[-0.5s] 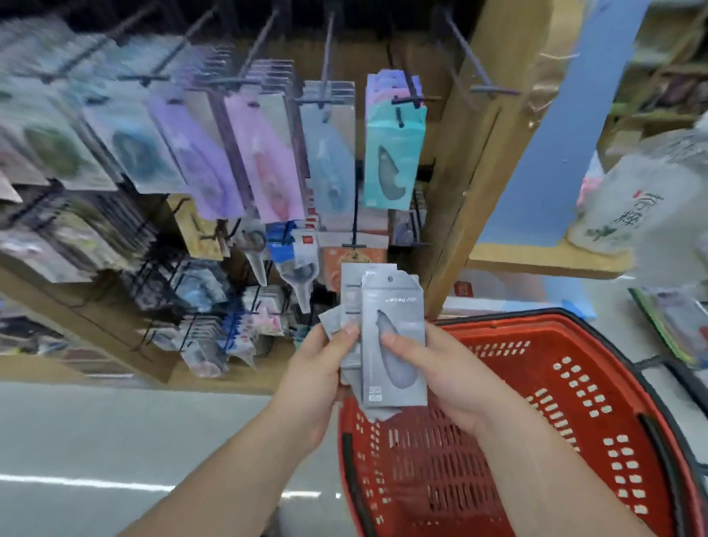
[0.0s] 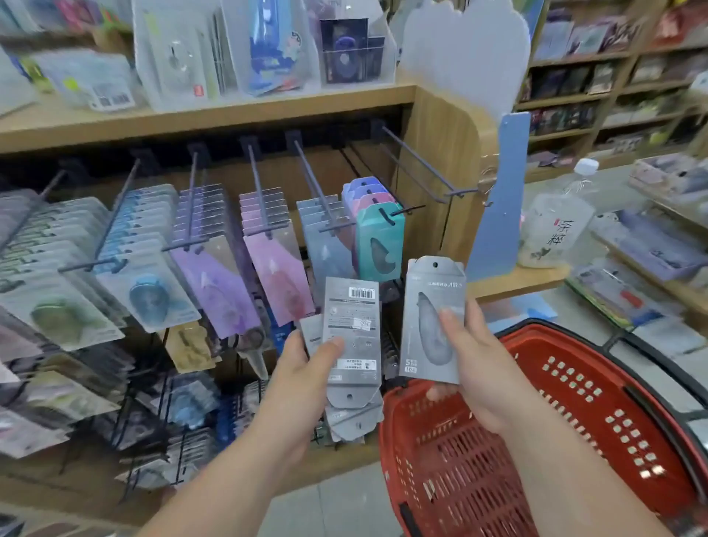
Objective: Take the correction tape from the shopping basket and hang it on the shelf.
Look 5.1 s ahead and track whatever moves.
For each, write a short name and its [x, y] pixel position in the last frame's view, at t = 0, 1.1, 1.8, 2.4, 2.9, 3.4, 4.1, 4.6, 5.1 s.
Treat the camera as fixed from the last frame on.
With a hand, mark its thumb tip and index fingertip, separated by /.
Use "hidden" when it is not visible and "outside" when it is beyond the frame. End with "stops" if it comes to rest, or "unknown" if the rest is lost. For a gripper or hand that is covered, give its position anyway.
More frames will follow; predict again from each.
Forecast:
gray correction tape pack: [433, 319] [446, 213] [483, 210] [483, 210] [483, 210] [483, 210] [483, 210] hidden hidden
gray correction tape pack: [352, 338] [393, 283] [446, 292] [458, 277] [448, 245] [429, 231] [441, 212] hidden hidden
gray correction tape pack: [332, 382] [371, 335] [402, 339] [395, 331] [379, 322] [384, 314] [459, 291] [442, 247] [435, 239]
left hand: [338, 338]/[338, 322] [376, 287]/[369, 272] [419, 301]/[402, 292] [395, 296]/[396, 294] [373, 292]/[375, 279] [376, 289]/[377, 271] [424, 319]/[454, 272] [351, 217]/[347, 221] [348, 223]/[345, 222]
right hand: [441, 305]/[432, 290] [424, 230]/[419, 247] [450, 272]/[473, 243] [471, 290]/[469, 280] [461, 255]/[453, 272] [438, 245]/[437, 271] [468, 291]/[451, 285] [457, 255]/[447, 250] [456, 243]/[449, 250]

